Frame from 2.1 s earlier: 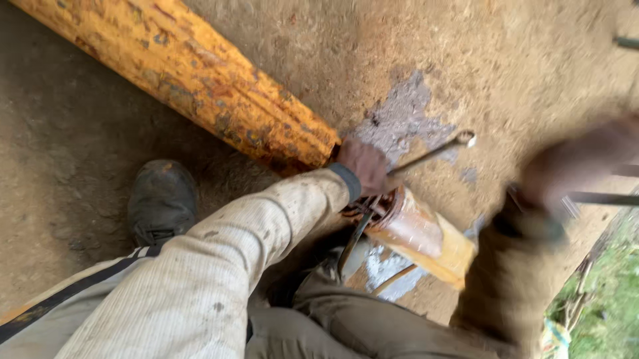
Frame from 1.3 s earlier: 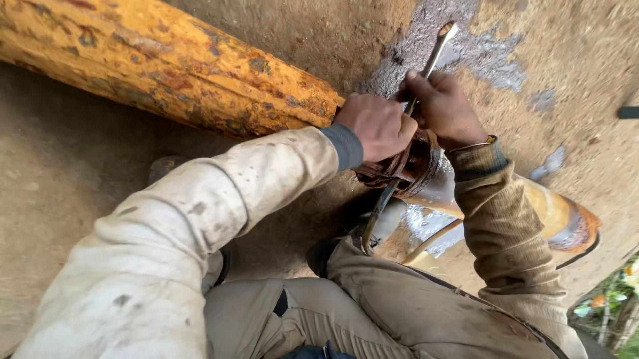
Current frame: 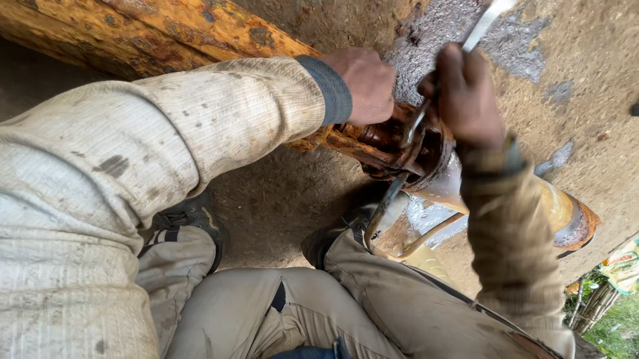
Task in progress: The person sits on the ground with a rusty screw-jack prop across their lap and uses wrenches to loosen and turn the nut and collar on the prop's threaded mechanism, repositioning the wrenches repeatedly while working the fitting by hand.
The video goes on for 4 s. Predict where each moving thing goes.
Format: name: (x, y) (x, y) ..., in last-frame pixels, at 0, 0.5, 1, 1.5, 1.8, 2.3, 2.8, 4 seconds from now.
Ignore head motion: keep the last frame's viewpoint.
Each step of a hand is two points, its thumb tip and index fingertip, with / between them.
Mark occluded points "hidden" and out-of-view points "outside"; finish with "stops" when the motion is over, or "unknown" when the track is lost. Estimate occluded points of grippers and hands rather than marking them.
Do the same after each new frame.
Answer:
steel combination wrench: (454, 62) (488, 181) (449, 201) (497, 86) (550, 44) (441, 212) (474, 51) (389, 196)
left hand: (381, 96)/(356, 106) (379, 98)/(355, 106) (382, 95)/(357, 105) (382, 87)/(358, 97) (385, 86)/(363, 96) (383, 93)/(365, 102) (382, 83)/(362, 94) (384, 145)/(391, 131)
right hand: (453, 51)/(438, 77) (495, 174)/(482, 161) (433, 191)/(434, 178) (469, 76)/(452, 89) (537, 14)/(506, 41) (433, 204)/(435, 185) (488, 30)/(464, 55) (366, 214)/(385, 203)

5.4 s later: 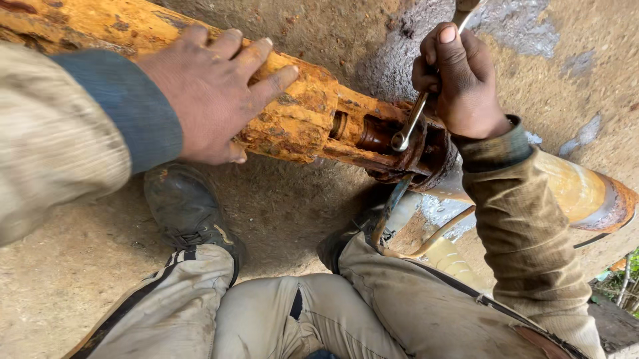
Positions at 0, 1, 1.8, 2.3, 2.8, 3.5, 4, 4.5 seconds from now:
steel combination wrench: (434, 65) (407, 192) (452, 115) (454, 28) (406, 203) (441, 66) (438, 64) (387, 196)
left hand: (240, 152)/(289, 65) (254, 148)/(305, 56) (252, 143)/(304, 55) (251, 144)/(303, 51) (251, 143)/(303, 52) (249, 147)/(301, 53) (250, 142)/(300, 49) (253, 144)/(303, 52)
right hand: (442, 16)/(430, 56) (382, 226)/(395, 213) (440, 102)/(439, 84) outside/(443, 5) (387, 218)/(406, 209) (469, 14)/(444, 46) (479, 37)/(446, 56) (368, 221)/(377, 209)

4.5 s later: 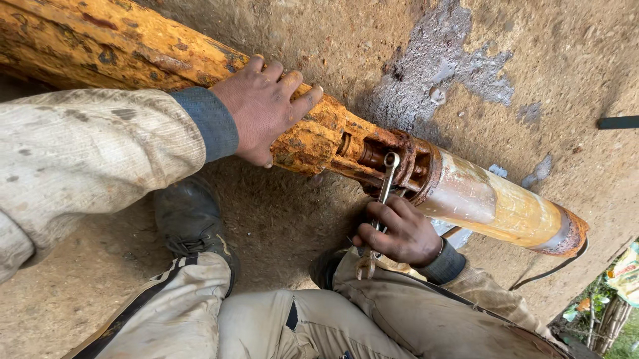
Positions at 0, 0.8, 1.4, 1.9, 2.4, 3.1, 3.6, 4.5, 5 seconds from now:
steel combination wrench: (379, 214) (441, 169) (406, 100) (453, 148) (396, 211) (386, 215) (386, 213) (396, 96) (396, 101)
left hand: (263, 162)/(315, 89) (261, 164)/(315, 91) (259, 160)/(314, 85) (262, 162)/(315, 87) (262, 160)/(317, 87) (264, 162)/(317, 91) (264, 161)/(318, 90) (326, 151)/(358, 94) (327, 143)/(363, 88)
right hand: (362, 237)/(370, 225) (442, 168)/(435, 158) (410, 74)/(400, 89) (464, 145)/(450, 139) (382, 198)/(393, 186) (369, 229)/(386, 208) (369, 222)/(385, 206) (395, 70)/(392, 97) (401, 63)/(393, 89)

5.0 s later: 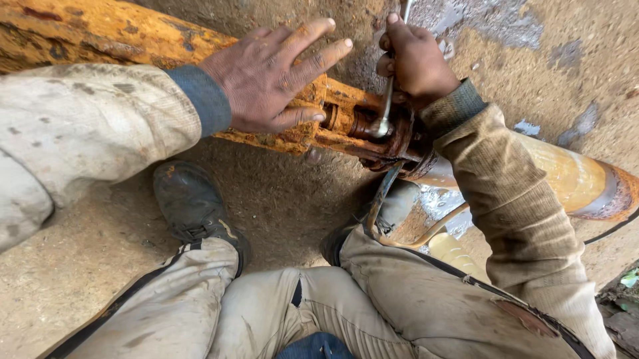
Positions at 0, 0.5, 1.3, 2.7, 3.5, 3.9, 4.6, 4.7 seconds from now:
steel combination wrench: (393, 58) (420, 155) (471, 187) (440, 63) (430, 161) (527, 82) (426, 58) (467, 73)
left hand: (316, 114)/(344, 45) (378, 89)/(383, 76) (362, 104)/(367, 87) (360, 98)/(352, 90) (364, 96)/(352, 87) (363, 95)/(348, 92) (367, 91)/(352, 88) (367, 91)/(352, 87)
right hand: (394, 11)/(388, 44) (425, 104)/(381, 128) (448, 180)/(449, 165) (417, 78)/(408, 91) (401, 144)/(407, 141) (515, 87)/(478, 91) (433, 49)/(422, 60) (453, 79)/(433, 81)

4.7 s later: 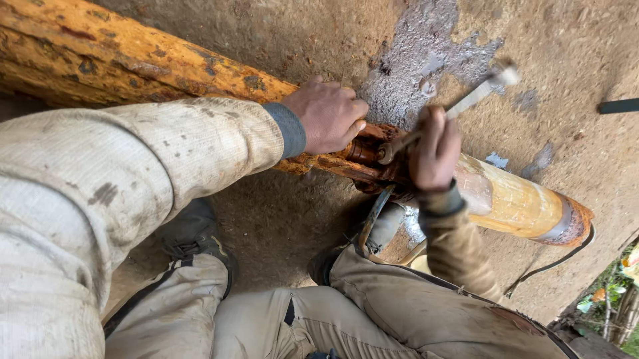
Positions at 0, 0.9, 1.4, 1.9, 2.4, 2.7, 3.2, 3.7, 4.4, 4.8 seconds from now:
steel combination wrench: (447, 115) (442, 215) (429, 218) (434, 108) (417, 211) (429, 179) (454, 182) (424, 87) (424, 216) (444, 81)
right hand: (436, 119)/(418, 119) (423, 201)/(422, 192) (404, 208)/(409, 195) (412, 116)/(403, 126) (400, 199)/(404, 188) (403, 153)/(401, 151) (431, 171)/(421, 163) (422, 90)/(409, 108) (413, 188)/(416, 181) (439, 83)/(429, 93)

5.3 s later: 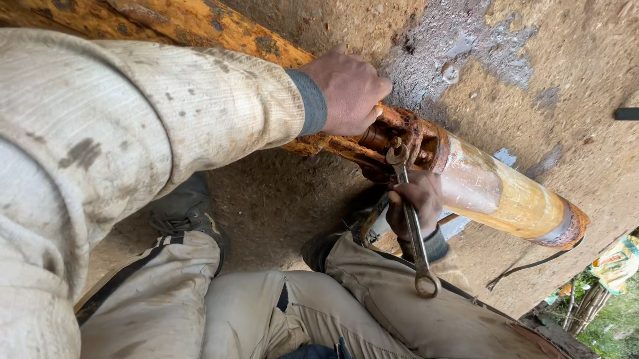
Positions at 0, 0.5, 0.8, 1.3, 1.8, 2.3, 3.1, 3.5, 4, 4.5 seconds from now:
steel combination wrench: (411, 215) (484, 56) (445, 205) (468, 69) (503, 199) (433, 208) (507, 162) (416, 214) (435, 194) (476, 186)
left hand: (372, 104)/(360, 95) (378, 97)/(364, 89) (377, 101)/(365, 92) (374, 102)/(364, 88) (393, 147)/(381, 140) (359, 108)/(359, 103) (389, 138)/(382, 140) (368, 93)/(358, 91) (355, 86)/(363, 76) (357, 88)/(361, 76)
right hand: (392, 188)/(406, 180) (477, 62)/(455, 80) (421, 177)/(424, 166) (462, 70)/(442, 89) (477, 183)/(462, 175) (411, 171)/(415, 165) (483, 159)/(463, 157) (397, 188)/(411, 184) (412, 151)/(413, 143) (433, 161)/(434, 148)

